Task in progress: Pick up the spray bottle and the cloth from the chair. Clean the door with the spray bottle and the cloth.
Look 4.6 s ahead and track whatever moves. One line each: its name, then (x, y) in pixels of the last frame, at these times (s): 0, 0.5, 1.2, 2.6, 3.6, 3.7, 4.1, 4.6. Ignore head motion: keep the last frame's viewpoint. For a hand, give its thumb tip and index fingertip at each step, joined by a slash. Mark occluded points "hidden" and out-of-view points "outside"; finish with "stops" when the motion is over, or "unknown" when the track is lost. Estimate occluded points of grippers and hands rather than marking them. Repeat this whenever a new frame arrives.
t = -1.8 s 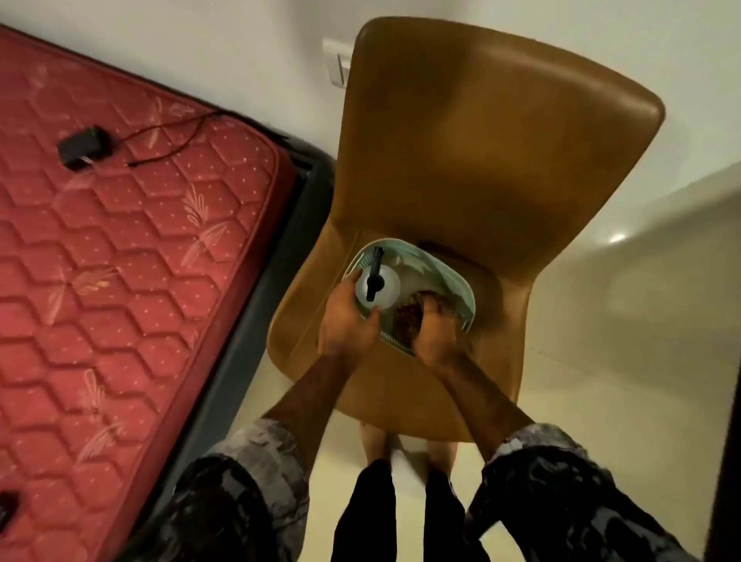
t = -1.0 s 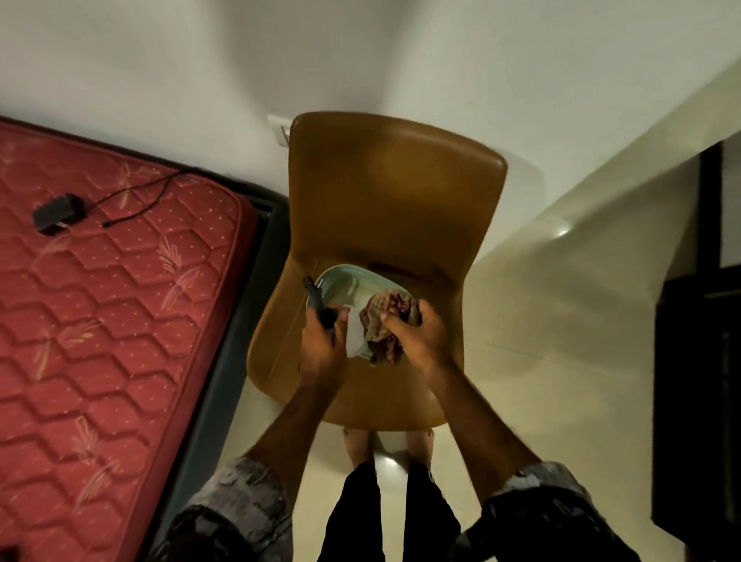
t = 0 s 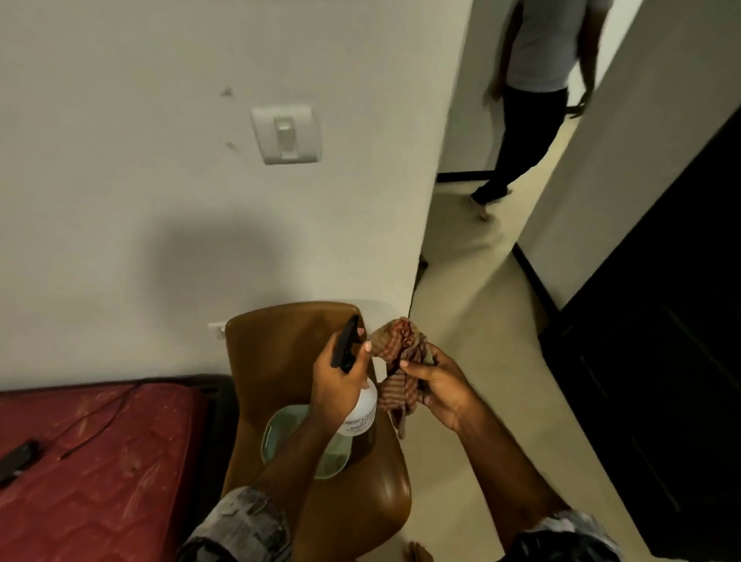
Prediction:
white spray bottle with black trigger: (354, 394) (491, 389) outside outside outside outside outside outside
red checkered cloth: (398, 363) (545, 378) outside outside hidden hidden hidden hidden
left hand: (366, 344)/(361, 333) (522, 343)/(521, 323) outside outside unknown
right hand: (401, 367)/(399, 351) (574, 378)/(562, 358) outside outside outside outside unknown

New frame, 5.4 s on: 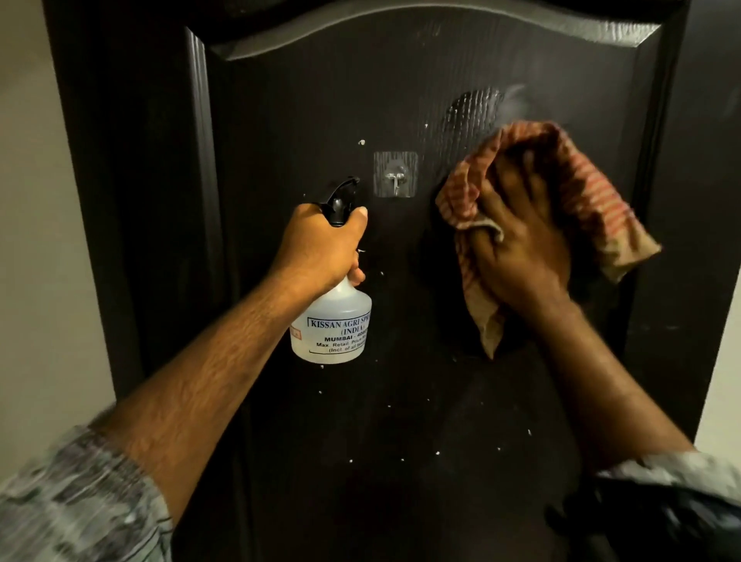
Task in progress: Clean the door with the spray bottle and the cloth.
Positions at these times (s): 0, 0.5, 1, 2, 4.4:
white spray bottle with black trigger: (332, 293) (276, 294) (219, 290) (278, 377) (411, 481)
red checkered cloth: (533, 197) (373, 165) (345, 166) (389, 362) (500, 458)
left hand: (362, 207)/(360, 233) (302, 213)/(296, 246) (246, 211)/(245, 236) (310, 300)/(306, 329) (453, 391)/(447, 426)
right hand: (474, 218)/(479, 173) (350, 212)/(319, 185) (302, 196)/(276, 152) (357, 390)/(346, 347) (455, 490)/(451, 434)

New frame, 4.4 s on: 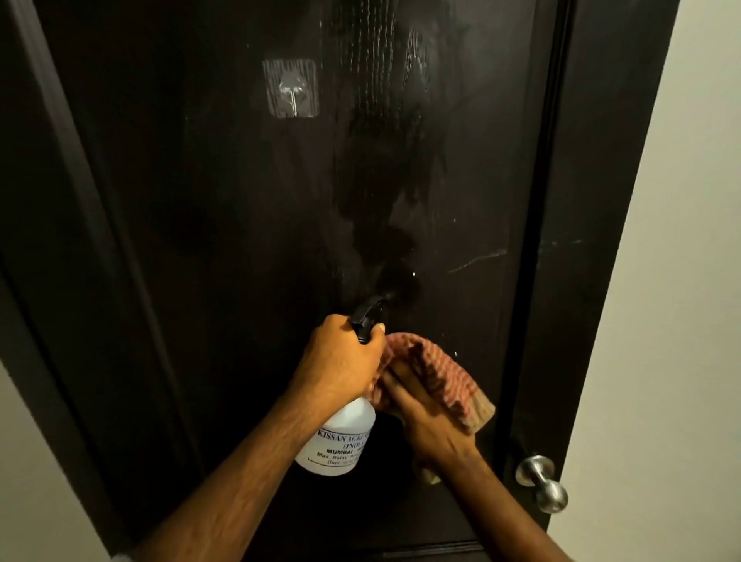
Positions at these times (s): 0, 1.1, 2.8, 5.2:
white spray bottle with black trigger: (342, 411) (269, 453) (350, 465) (189, 472)
red checkered cloth: (434, 380) (424, 349) (495, 320) (345, 277)
left hand: (381, 322)/(375, 355) (296, 365)/(298, 384) (381, 378)/(384, 394) (206, 375)/(214, 385)
right hand: (395, 414)/(387, 365) (395, 369)/(387, 323) (462, 334)/(477, 296) (324, 287)/(317, 249)

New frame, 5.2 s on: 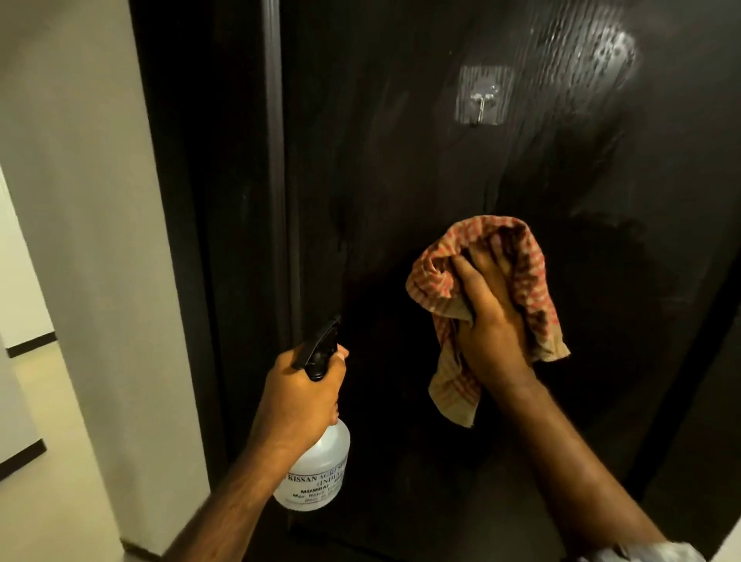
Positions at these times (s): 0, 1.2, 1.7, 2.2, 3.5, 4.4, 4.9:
white spray bottle with black trigger: (315, 438) (244, 429) (264, 383) (324, 379) (415, 333) (456, 241) (516, 352)
red checkered cloth: (484, 290) hidden (369, 61) outside (577, 132) (675, 187) (697, 400)
left hand: (341, 354)/(344, 364) (254, 355)/(267, 355) (284, 298)/(295, 297) (337, 308)/(353, 307) (434, 250)/(447, 257) (511, 140)/(506, 161) (579, 266)/(568, 285)

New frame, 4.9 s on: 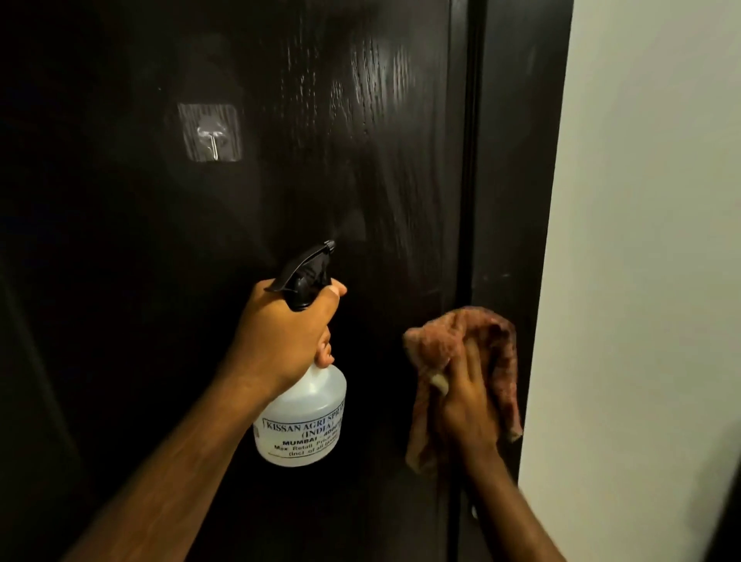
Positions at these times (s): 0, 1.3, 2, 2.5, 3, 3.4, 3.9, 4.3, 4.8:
white spray bottle with black trigger: (302, 382) (287, 449) outside outside outside outside outside outside outside
red checkered cloth: (465, 365) (445, 297) (406, 470) (275, 399) (294, 560) (281, 501) (153, 483) (292, 552) (371, 454)
left hand: (337, 286)/(338, 303) (315, 364)/(322, 371) (265, 500)/(276, 497) (172, 547)/(186, 536) (169, 526)/outside (189, 524)/outside outside outside (241, 543)/outside
right hand: (436, 367)/(451, 329) (408, 298)/(424, 270) (400, 472)/(400, 457) (252, 394)/(264, 380) outside (253, 520)/(252, 496) (103, 522)/(100, 494) outside (367, 453)/(376, 434)

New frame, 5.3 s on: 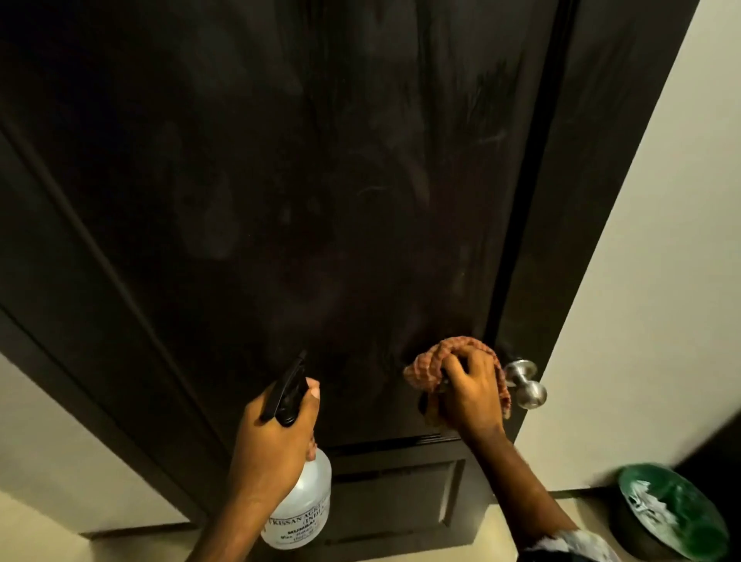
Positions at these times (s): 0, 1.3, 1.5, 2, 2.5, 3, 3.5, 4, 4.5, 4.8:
white spray bottle with black trigger: (298, 475) (360, 467) (359, 478) (360, 470) (342, 459) (351, 459) (365, 467) (380, 481) (395, 553) outside
red checkered cloth: (454, 371) (525, 376) (524, 384) (516, 392) (518, 387) (526, 387) (529, 407) (528, 412) (529, 424) (548, 474)
dark wooden door with silver knob: (295, 209) (295, 209) (295, 209) (295, 209) (295, 209) (295, 209) (295, 209) (295, 209) (364, 234) (380, 271)
left hand: (315, 385)/(315, 422) (381, 387)/(384, 397) (380, 396)/(383, 405) (374, 387)/(379, 392) (353, 382)/(359, 381) (358, 386)/(364, 383) (374, 392)/(379, 391) (384, 403)/(390, 403) (389, 458)/(395, 458) (397, 472)/(403, 472)
right hand: (443, 370)/(440, 360) (515, 384)/(542, 372) (549, 356)/(549, 370) (541, 372)/(522, 371) (514, 390)/(544, 373) (506, 388)/(536, 371) (560, 400)/(556, 392) (529, 370)/(529, 385) (533, 383)/(528, 392) (552, 425)/(543, 435)

